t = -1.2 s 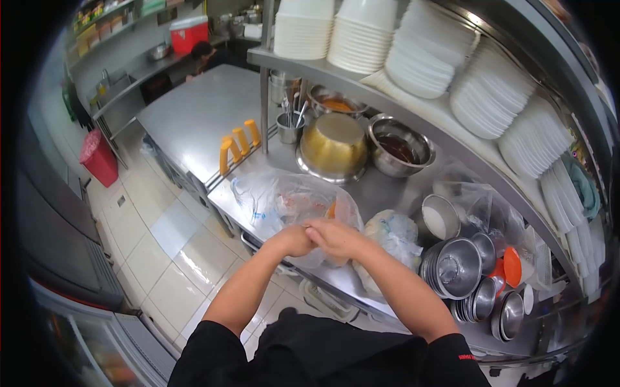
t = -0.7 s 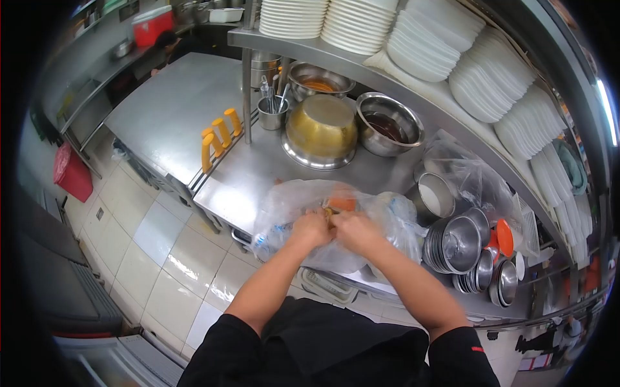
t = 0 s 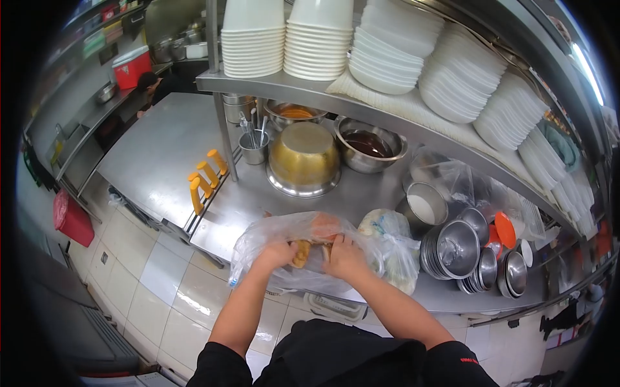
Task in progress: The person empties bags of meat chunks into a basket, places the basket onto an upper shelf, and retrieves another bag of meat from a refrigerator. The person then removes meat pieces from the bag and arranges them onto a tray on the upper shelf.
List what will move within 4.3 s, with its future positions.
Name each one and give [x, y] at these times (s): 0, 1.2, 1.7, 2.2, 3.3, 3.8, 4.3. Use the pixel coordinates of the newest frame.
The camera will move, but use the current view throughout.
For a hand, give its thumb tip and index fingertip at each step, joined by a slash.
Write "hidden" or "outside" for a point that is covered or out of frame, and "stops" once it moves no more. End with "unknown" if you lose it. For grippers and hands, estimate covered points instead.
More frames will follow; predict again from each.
large roast pork belly piece: [325, 229] [427, 240] hidden hidden hidden hidden hidden
small roast pork belly piece: [300, 253] [390, 235] [457, 233] hidden [583, 160] hidden hidden
left hand: [295, 244]/[292, 231] [408, 246]/[401, 230] [469, 245]/[460, 225] unknown
right hand: [325, 263]/[339, 236] [416, 249]/[417, 217] unknown

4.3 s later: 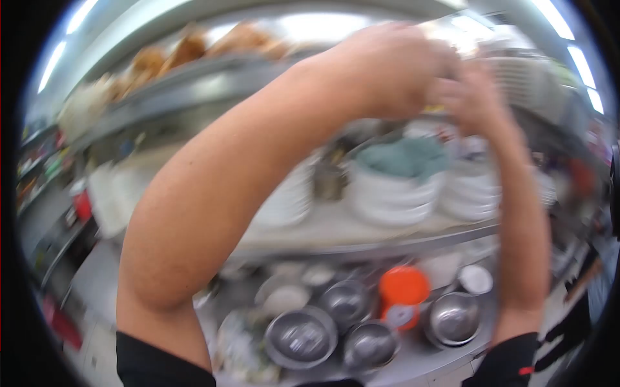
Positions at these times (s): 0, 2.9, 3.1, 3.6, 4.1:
left hand: [438, 96]/[428, 66] [157, 300]/[164, 295] [188, 308]/[188, 298] [178, 312]/[170, 296] [187, 313]/[188, 305]
right hand: [439, 92]/[450, 60] [217, 273]/[208, 231] [193, 336]/[169, 305] [260, 166]/[321, 106] [314, 16]/[359, 17]

